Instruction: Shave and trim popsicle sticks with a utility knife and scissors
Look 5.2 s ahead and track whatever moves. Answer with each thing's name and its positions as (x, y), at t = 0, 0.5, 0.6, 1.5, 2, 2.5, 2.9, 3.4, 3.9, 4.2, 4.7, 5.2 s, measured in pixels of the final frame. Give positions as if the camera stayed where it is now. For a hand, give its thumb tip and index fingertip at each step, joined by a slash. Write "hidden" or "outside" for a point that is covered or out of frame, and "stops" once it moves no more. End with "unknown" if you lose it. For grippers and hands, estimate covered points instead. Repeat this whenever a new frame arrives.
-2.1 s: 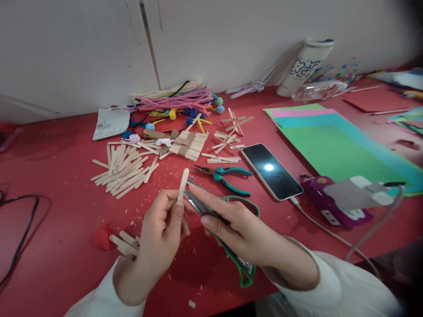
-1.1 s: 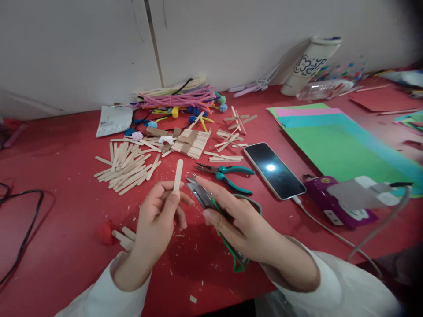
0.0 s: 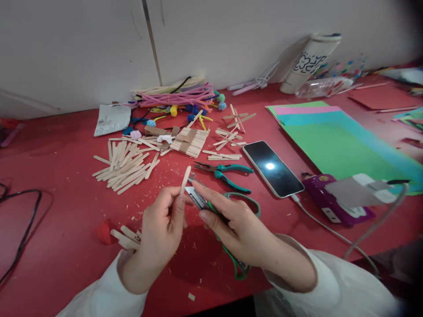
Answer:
wooden popsicle stick: (184, 185) (184, 188) (182, 188) (181, 185) (192, 193) (200, 202) (199, 206) (198, 213) (200, 207) (199, 219) (202, 201) (200, 195)
green utility knife: (218, 224) (218, 228) (220, 232) (235, 233) (227, 207) (225, 205) (223, 209) (227, 207) (223, 208) (230, 208) (230, 201) (222, 202)
left hand: (182, 195)/(187, 200) (184, 195)/(187, 205) (186, 193)/(186, 203) (185, 189)/(184, 197) (193, 196)/(191, 205) (198, 204)/(198, 205) (195, 201)/(191, 217) (192, 201)/(196, 202) (195, 205)/(199, 214) (181, 193)/(179, 209) (197, 207)/(199, 213) (192, 206)/(195, 216)
right hand: (203, 213)/(186, 183) (202, 216)/(188, 186) (200, 214)/(188, 184) (205, 200)/(186, 183) (205, 187)/(206, 192) (205, 191)/(216, 204) (202, 196)/(219, 208) (205, 193)/(222, 205) (205, 198)/(220, 210) (206, 193)/(222, 207) (207, 190)/(215, 201) (205, 200)/(203, 203)

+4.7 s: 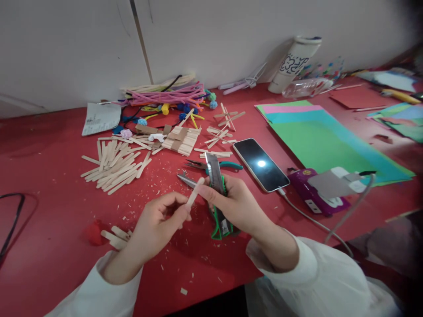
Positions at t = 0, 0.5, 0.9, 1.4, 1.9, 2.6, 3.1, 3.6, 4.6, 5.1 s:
wooden popsicle stick: (192, 198) (191, 192) (194, 195) (177, 183) (176, 182) (180, 183) (180, 187) (178, 184) (186, 189) (189, 192)
green utility knife: (219, 196) (212, 198) (212, 199) (213, 210) (210, 214) (213, 224) (217, 227) (213, 222) (212, 200) (214, 200)
left hand: (188, 204)/(190, 210) (183, 203)/(186, 213) (184, 208)/(192, 216) (177, 192)/(179, 195) (174, 190)/(177, 191) (176, 193)/(180, 194) (179, 195)/(180, 203) (177, 193)/(177, 200) (183, 200)/(186, 202) (185, 202)/(187, 209)
right hand: (197, 187)/(206, 197) (195, 197)/(194, 200) (198, 200)/(199, 203) (191, 203)/(209, 212) (191, 204)/(199, 213) (191, 208)/(199, 215) (191, 209)/(201, 218) (189, 205)/(199, 215) (194, 197)/(193, 195) (197, 192)/(202, 201)

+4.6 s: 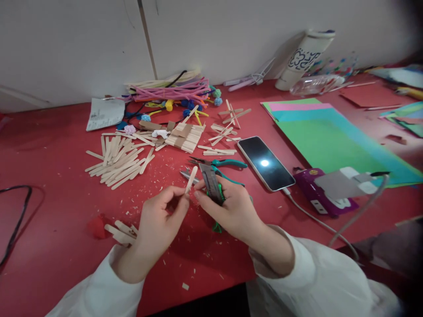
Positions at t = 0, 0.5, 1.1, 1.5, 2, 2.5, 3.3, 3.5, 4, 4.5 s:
wooden popsicle stick: (189, 186) (192, 189) (194, 188) (197, 193) (189, 181) (180, 177) (184, 181) (184, 181) (184, 181) (189, 185)
green utility knife: (215, 197) (217, 197) (215, 196) (216, 198) (225, 196) (213, 210) (215, 218) (216, 220) (218, 230) (215, 200)
left hand: (186, 197)/(189, 199) (188, 198)/(190, 205) (189, 200)/(192, 203) (191, 205)/(196, 208) (190, 191)/(190, 195) (181, 187)/(183, 187) (180, 189)/(182, 197) (180, 191)/(183, 201) (182, 191)/(184, 200) (185, 197)/(193, 194)
right hand: (197, 194)/(196, 192) (200, 189)/(205, 198) (199, 192)/(197, 193) (203, 195)/(207, 200) (202, 182)/(206, 193) (196, 191)/(208, 203) (193, 199)/(203, 211) (193, 202)/(203, 212) (188, 198)/(195, 214) (197, 194)/(197, 193)

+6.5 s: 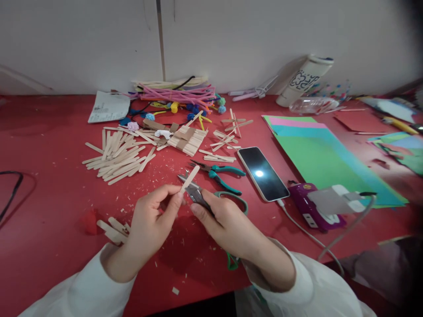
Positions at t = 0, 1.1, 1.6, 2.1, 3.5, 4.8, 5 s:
wooden popsicle stick: (187, 182) (185, 181) (187, 184) (186, 183) (186, 184) (195, 196) (197, 197)
green utility knife: (213, 218) (211, 216) (214, 220) (216, 232) (214, 231) (213, 205) (215, 207)
left hand: (182, 193)/(185, 197) (183, 191)/(183, 198) (182, 196)/(185, 200) (183, 195)/(184, 201) (183, 196)/(182, 203) (188, 207)/(195, 211) (189, 208)/(195, 214)
right hand: (193, 205)/(196, 212) (191, 202)/(196, 210) (192, 205)/(196, 213) (188, 204)/(198, 218) (187, 205)/(196, 220) (198, 200)/(202, 202) (202, 201)/(203, 205)

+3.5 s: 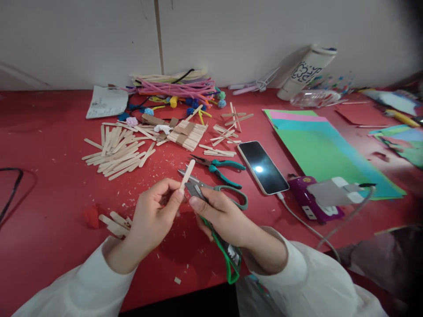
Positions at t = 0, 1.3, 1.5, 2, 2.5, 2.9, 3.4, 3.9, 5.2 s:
wooden popsicle stick: (186, 178) (195, 190) (198, 191) (187, 176) (195, 184) (198, 190) (190, 177) (182, 172) (186, 178)
green utility knife: (214, 223) (213, 198) (215, 199) (218, 199) (216, 196) (215, 197) (226, 197) (211, 206) (216, 227)
left hand: (183, 189)/(183, 197) (188, 201)/(195, 204) (189, 202)/(195, 207) (185, 186)/(187, 191) (188, 197)/(194, 197) (191, 201)/(196, 204) (190, 189)/(190, 192) (181, 182)/(184, 182) (183, 189)/(184, 196)
right hand: (188, 198)/(197, 212) (199, 193)/(202, 196) (202, 195)/(203, 198) (197, 187)/(202, 190) (200, 187)/(198, 187) (203, 192)/(204, 196) (205, 183)/(215, 197) (194, 194)/(205, 201) (187, 197)/(196, 210)

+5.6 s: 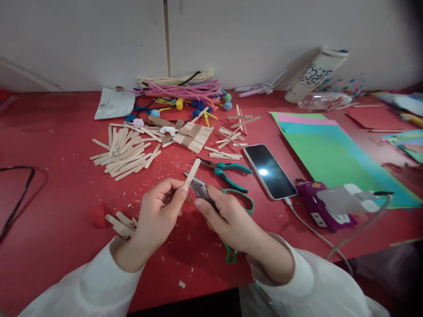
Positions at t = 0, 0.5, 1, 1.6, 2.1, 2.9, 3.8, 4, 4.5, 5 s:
wooden popsicle stick: (190, 177) (192, 177) (194, 180) (193, 180) (191, 179) (191, 179) (192, 178) (190, 177) (198, 188) (203, 193)
green utility knife: (215, 213) (217, 214) (217, 220) (221, 230) (224, 232) (216, 218) (222, 232) (220, 226) (219, 203) (221, 203)
left hand: (189, 188)/(188, 196) (189, 187)/(190, 194) (189, 190)/(189, 200) (189, 192)/(187, 202) (188, 189)/(188, 196) (188, 189)/(187, 197) (189, 188)/(189, 195) (188, 186)/(189, 193) (194, 198)/(200, 194) (197, 202)/(203, 201)
right hand: (195, 200)/(203, 209) (197, 199)/(205, 208) (196, 201)/(204, 212) (193, 200)/(202, 214) (194, 194)/(202, 211) (194, 199)/(200, 209) (193, 194)/(201, 211) (194, 193)/(202, 209) (201, 191)/(200, 190) (206, 194)/(208, 197)

